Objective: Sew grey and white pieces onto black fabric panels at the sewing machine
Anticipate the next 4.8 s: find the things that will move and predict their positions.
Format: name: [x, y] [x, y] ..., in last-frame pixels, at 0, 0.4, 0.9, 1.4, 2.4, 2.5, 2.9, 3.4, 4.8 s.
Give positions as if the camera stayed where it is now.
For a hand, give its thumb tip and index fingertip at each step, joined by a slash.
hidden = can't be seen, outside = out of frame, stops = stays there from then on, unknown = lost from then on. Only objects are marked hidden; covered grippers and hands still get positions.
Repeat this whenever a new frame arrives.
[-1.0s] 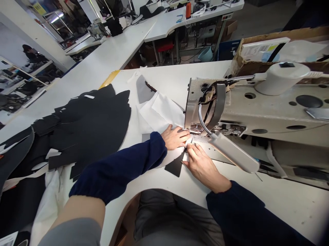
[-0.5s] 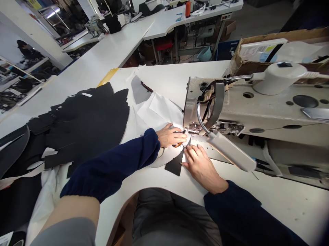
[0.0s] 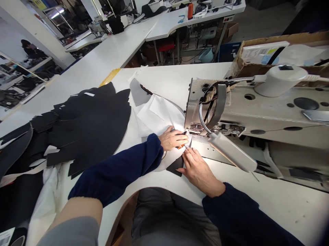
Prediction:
grey and white fabric piece with black backing: [158, 119] [158, 118] [158, 119] [158, 118] [160, 116] [159, 116] [159, 115] [159, 114] [150, 125]
left hand: [183, 143]/[188, 142] [178, 139]/[189, 139] [179, 142]/[186, 141] [181, 140]/[187, 141] [185, 140]/[188, 136] [185, 138]/[188, 135] [184, 135]/[188, 132] [183, 133]/[187, 132] [166, 153]/[170, 151]
right hand: [178, 167]/[184, 152] [182, 161]/[182, 150] [179, 173]/[178, 155] [178, 167]/[179, 152] [179, 161]/[178, 150] [179, 160]/[179, 149] [180, 159]/[179, 149] [181, 157]/[181, 147] [189, 208]/[178, 196]

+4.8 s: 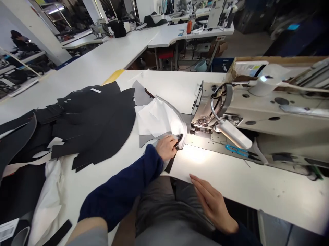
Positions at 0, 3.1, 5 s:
left hand: [174, 146]/[176, 144] [181, 215]/[182, 207] outside

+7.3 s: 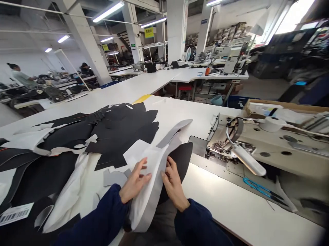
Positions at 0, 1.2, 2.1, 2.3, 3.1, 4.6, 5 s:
black fabric panel: [180, 163] [162, 179] [186, 163] [190, 165] hidden hidden hidden
grey and white fabric piece: [149, 171] hidden [164, 175] [163, 178] [170, 181] [181, 182] [180, 181]
right hand: [162, 173]/[163, 179] [165, 196]/[157, 182] [175, 193]/[170, 177] [175, 192]/[168, 186] unknown

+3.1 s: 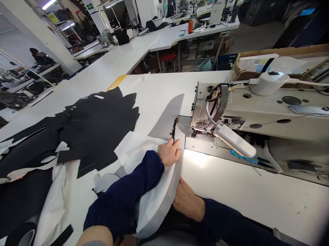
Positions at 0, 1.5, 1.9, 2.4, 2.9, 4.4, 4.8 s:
grey and white fabric piece: [156, 171] [165, 171] [165, 169] [166, 151] [168, 141] [170, 126] [173, 126]
left hand: [179, 149]/[180, 141] [192, 156]/[193, 145] [190, 157]/[193, 147] [188, 178]/[191, 167] [191, 160]/[192, 158] [192, 151]/[192, 146] [184, 152]/[186, 151]

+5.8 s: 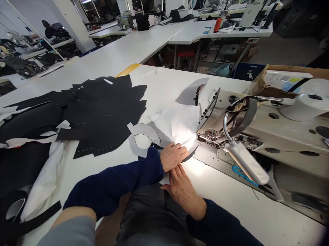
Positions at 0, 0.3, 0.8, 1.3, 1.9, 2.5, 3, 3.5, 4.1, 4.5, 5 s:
black fabric panel: [189, 156] [190, 155] [193, 153] [181, 159] [169, 165] [178, 169] [178, 168] [179, 167] [178, 163] [179, 160] [180, 157]
grey and white fabric piece: [179, 124] [179, 124] [178, 119] [178, 118] [176, 118] [173, 119] [171, 120] [171, 120] [171, 119] [172, 118] [172, 116]
left hand: [184, 156]/[187, 154] [186, 156]/[184, 158] [191, 150]/[192, 149] [191, 152]/[187, 154] [180, 152]/[189, 151] [190, 152]/[192, 146] [189, 154]/[194, 146] [193, 154]/[191, 151] [193, 149]/[194, 146] [190, 149]/[194, 145] [191, 146]/[195, 144]
right hand: [160, 186]/[166, 168] [159, 189]/[165, 168] [166, 176]/[173, 164] [167, 176]/[175, 161] [172, 174]/[180, 159] [183, 166]/[189, 155] [181, 167]/[186, 157] [180, 165]/[182, 157] [179, 165]/[182, 156] [181, 165]/[182, 155] [181, 161]/[183, 152]

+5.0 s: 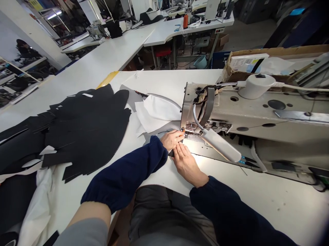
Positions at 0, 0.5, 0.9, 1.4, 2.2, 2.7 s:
black fabric panel: [172, 152] [173, 151] [174, 150] [174, 148] [159, 220] hidden
grey and white fabric piece: [157, 115] [157, 114] [158, 114] [157, 113] [156, 152] [166, 205]
left hand: [180, 140]/[184, 137] [181, 138]/[184, 135] [181, 137]/[184, 134] [177, 135]/[183, 130] [158, 193]/[167, 189] outside
right hand: [173, 156]/[174, 147] [173, 155]/[175, 145] [173, 155]/[176, 145] [173, 155]/[174, 146] [189, 175]/[181, 165] outside/[206, 212]

